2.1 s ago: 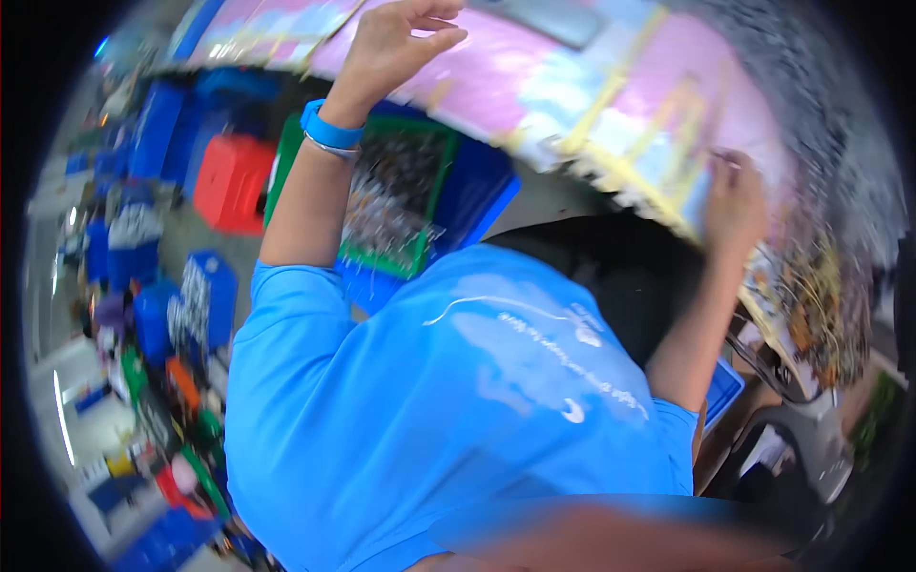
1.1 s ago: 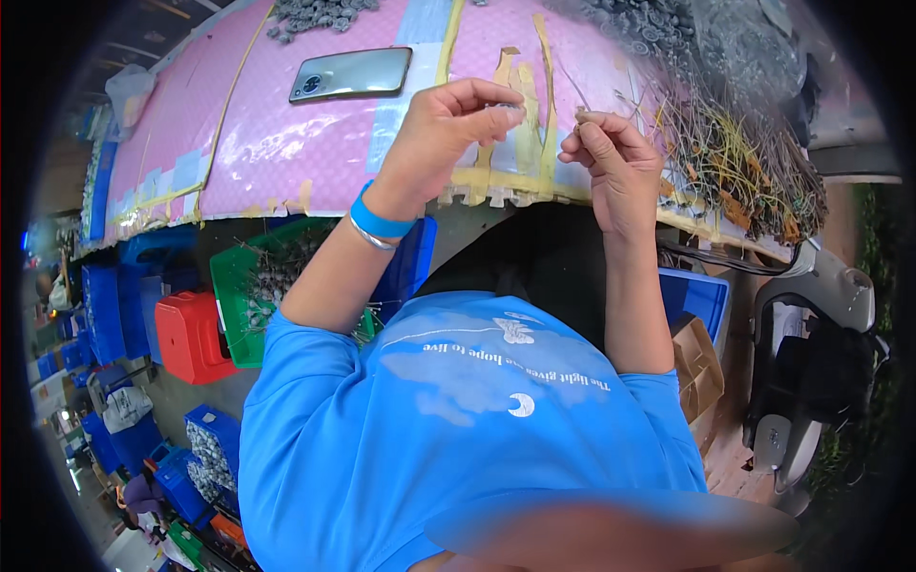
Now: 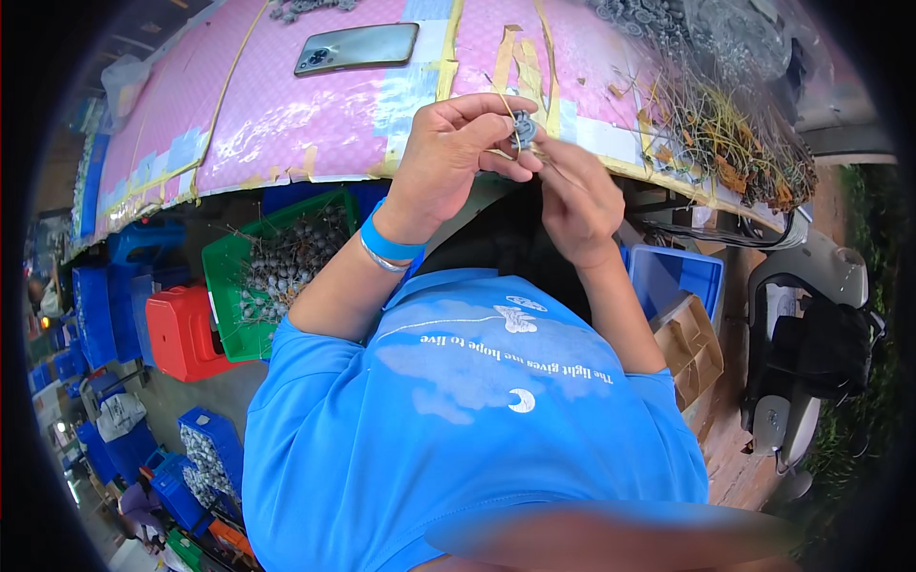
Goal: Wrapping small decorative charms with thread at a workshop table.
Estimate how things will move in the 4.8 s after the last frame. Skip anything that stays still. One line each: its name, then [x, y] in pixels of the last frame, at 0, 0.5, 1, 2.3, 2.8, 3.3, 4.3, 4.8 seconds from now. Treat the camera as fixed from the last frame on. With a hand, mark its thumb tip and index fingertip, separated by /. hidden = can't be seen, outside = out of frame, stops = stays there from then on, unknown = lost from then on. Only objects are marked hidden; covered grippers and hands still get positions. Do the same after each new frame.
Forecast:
grey plastic round housing: [524, 130] [556, 170] [551, 147] [517, 126] [501, 129] [503, 137] [499, 133] [301, 212]
thin wire strand with yellow end: [515, 132] [542, 246] [569, 238] [546, 203] [535, 198] [529, 201] [518, 206] [337, 220]
grey domed plastic cap: hidden hidden hidden hidden [519, 125] [514, 135] [503, 130] [303, 208]
left hand: [509, 117]/[530, 108] [546, 162]/[561, 149] [546, 166]/[554, 126] [525, 145]/[517, 109] [508, 149]/[500, 107] [504, 149]/[507, 117] [497, 153]/[491, 129] [304, 226]/[297, 210]
right hand: [550, 159]/[551, 151] [575, 131]/[557, 125] [556, 114]/[544, 108] [586, 42]/[585, 43] [533, 137]/[526, 112] [522, 148]/[518, 131] [529, 121]/[518, 109] [512, 128]/[513, 119]

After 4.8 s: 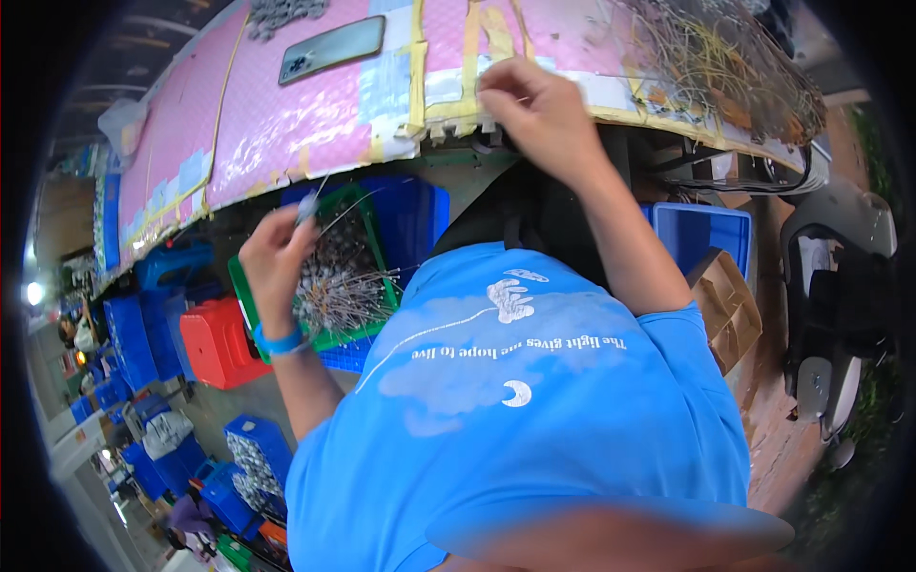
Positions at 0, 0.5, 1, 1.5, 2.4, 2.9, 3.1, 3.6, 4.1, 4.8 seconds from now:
grey plastic round housing: hidden hidden outside [474, 68] [496, 83] [488, 83] [505, 96] [533, 127] [538, 107] [535, 148]
thin wire strand with yellow end: hidden hidden outside [563, 37] [508, 114] [496, 108] [542, 112] [537, 102] [541, 91] [570, 91]
left hand: [310, 223]/[303, 209] [387, 29]/[384, 11] outside [497, 68]/[505, 54] [491, 87]/[499, 62] [477, 82]/[489, 68] [483, 89]/[503, 77] [516, 112]/[535, 103] [534, 120]/[538, 85] [528, 172]/[537, 128]
right hand: [493, 94]/[493, 86] [592, 46]/[606, 47] [555, 34]/[552, 30] [536, 82]/[530, 67] [519, 121]/[510, 109] [519, 133]/[510, 116] [548, 106]/[526, 81] [549, 82]/[539, 76] [544, 70]/[538, 69] outside

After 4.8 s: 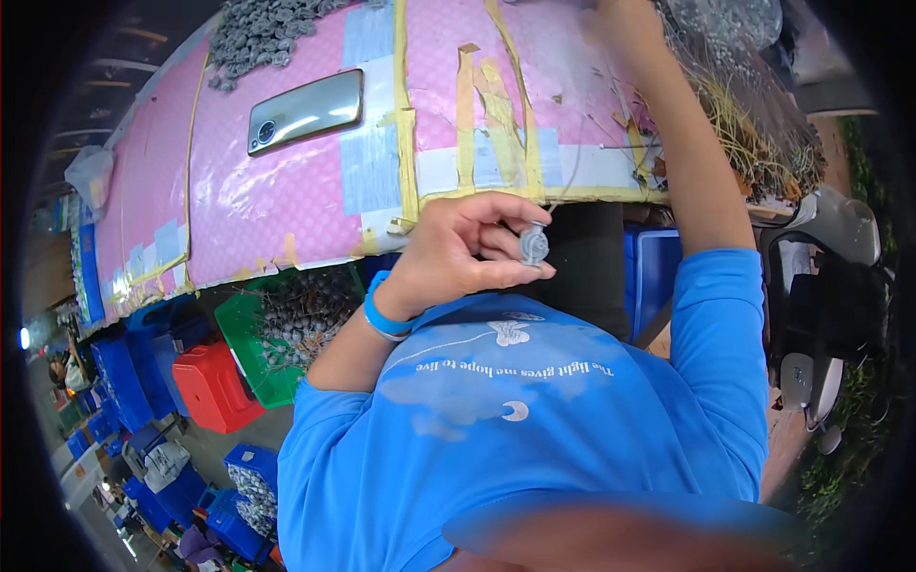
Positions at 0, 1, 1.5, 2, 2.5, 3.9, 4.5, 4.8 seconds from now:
grey plastic round housing: [534, 245] [503, 227] [477, 195] [489, 199] [482, 187] [540, 217] [505, 220] [495, 263]
thin wire strand with yellow end: [571, 179] [517, 168] hidden hidden hidden [571, 188] [555, 220] [549, 267]
grey domed plastic cap: hidden hidden [516, 87] [504, 198] [492, 184] [545, 211] [508, 217] [498, 262]
left hand: [527, 273]/[536, 220] [509, 253]/[501, 200] [488, 214]/[467, 165] [499, 217]/[485, 169] [476, 201]/[475, 161] [548, 255]/[544, 232] [498, 236]/[484, 212] [487, 275]/[473, 254]
right hand: [591, 11]/[593, 8] [527, 37]/[540, 41] [528, 92]/[527, 74] [522, 210]/[512, 190] [512, 193]/[502, 174] [568, 213]/[531, 186] [520, 233]/[511, 199] [519, 279]/[503, 245]

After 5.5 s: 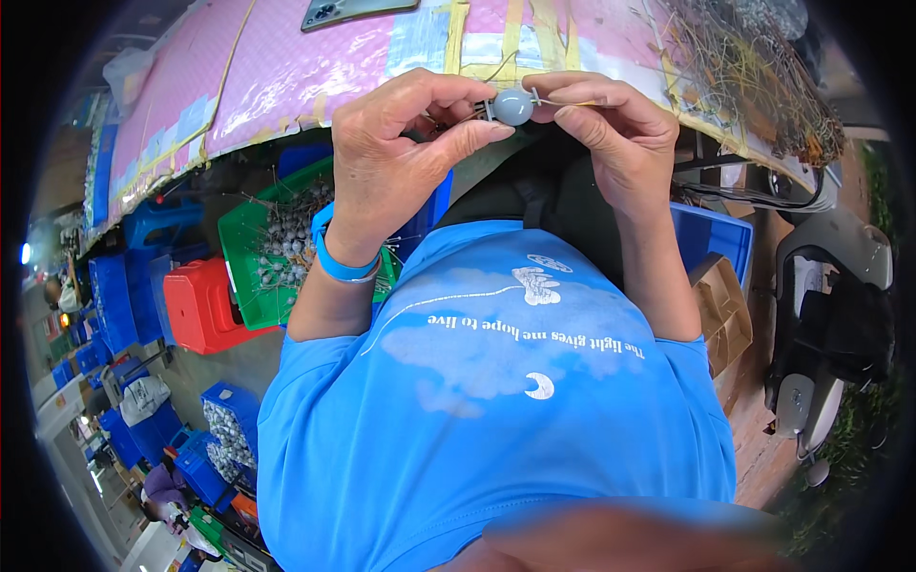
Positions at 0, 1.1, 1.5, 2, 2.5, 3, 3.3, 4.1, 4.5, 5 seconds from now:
grey plastic round housing: [511, 107] [428, 177] hidden hidden hidden hidden hidden hidden hidden hidden
thin wire strand with yellow end: [565, 103] [460, 229] hidden hidden hidden hidden hidden hidden hidden hidden
grey domed plastic cap: [514, 106] [430, 174] hidden hidden hidden hidden hidden hidden hidden hidden
grey plastic round housing: hidden hidden hidden hidden hidden hidden hidden hidden [520, 28] [519, 64]
thin wire strand with yellow end: hidden hidden hidden hidden hidden hidden hidden [623, 20] [633, 34] [635, 38]
left hand: [501, 134]/[491, 97] [420, 201]/[404, 170] [240, 240]/[208, 235] outside outside outside outside outside outside/[532, 8] [512, 29]/[539, 45]
right hand: [573, 103]/[557, 91] [465, 143]/[456, 139] [513, 115]/[495, 105] [591, 92]/[585, 90] [661, 81]/[666, 71] [658, 82]/[659, 66] [675, 114]/[682, 98] [610, 26]/[596, 29] [625, 56]/[626, 63] [620, 50]/[615, 55]

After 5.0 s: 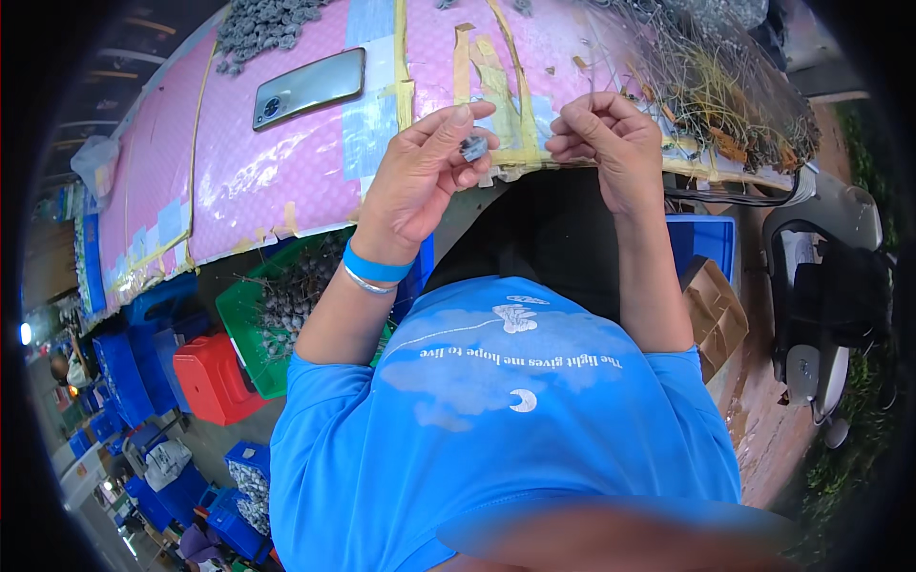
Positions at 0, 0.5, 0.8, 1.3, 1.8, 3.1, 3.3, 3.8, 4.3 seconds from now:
grey plastic round housing: [474, 147] [495, 151] [509, 141] [515, 154] [529, 170] [494, 153] [484, 149] [463, 147] [497, 173]
thin wire strand with yellow end: [590, 89] [603, 121] [573, 136] [551, 140] [587, 235] [592, 148] [583, 147] [539, 208] hidden
grey domed plastic cap: hidden hidden hidden hidden hidden hidden hidden [488, 110] [513, 170]
left hand: [460, 113]/[490, 116] [503, 152]/[518, 124] [513, 152]/[523, 120] [511, 153]/[522, 125] [513, 157]/[533, 139] [496, 175]/[494, 128] [490, 172]/[484, 125] [476, 168]/[464, 121] [504, 196]/[496, 151]
right hand: [575, 107]/[571, 111] [579, 142]/[577, 140] [551, 172]/[553, 163] [536, 181]/[540, 172] [555, 140]/[539, 130] outside/[542, 2] [529, 10]/[538, 8] [500, 120]/[494, 95] [526, 188]/[518, 157]

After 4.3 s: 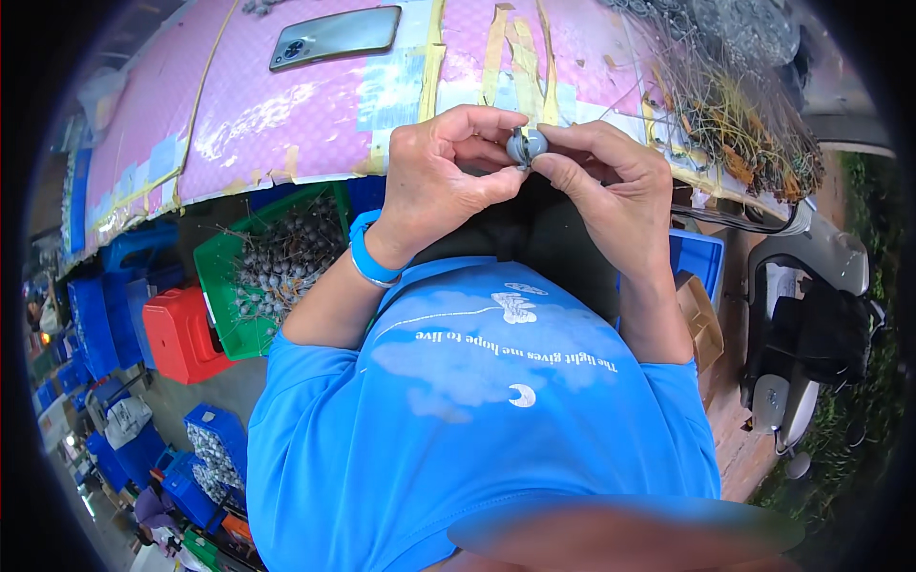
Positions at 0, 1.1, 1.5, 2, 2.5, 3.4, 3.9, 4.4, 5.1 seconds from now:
grey plastic round housing: [517, 146] [566, 137] [551, 134] [370, 183] hidden hidden hidden hidden hidden
thin wire strand with yellow end: hidden [573, 105] [572, 169] [404, 166] hidden hidden hidden hidden hidden
grey domed plastic cap: [534, 144] [573, 134] [555, 131] [374, 180] hidden hidden hidden hidden hidden
grey plastic round housing: hidden hidden hidden hidden hidden [483, 68] [513, 116] [500, 124] [547, 172]
thin wire strand with yellow end: hidden hidden hidden hidden [612, 83] [589, 84] [581, 124] [569, 146] [571, 268]
left hand: [520, 169]/[520, 124] [559, 177]/[569, 109] [543, 154]/[538, 122] [363, 203]/[364, 180] [359, 66]/[353, 44] [477, 67]/[482, 41] [502, 119]/[513, 91] [491, 120]/[503, 99] [538, 161]/[551, 148]
right hand: [544, 164]/[541, 133] [589, 136]/[559, 111] [590, 126]/[581, 110] [556, 137]/[553, 128] [587, 122]/[590, 112] [576, 113]/[573, 104] [548, 157]/[558, 152] [526, 177]/[532, 170] [560, 120]/[534, 120]

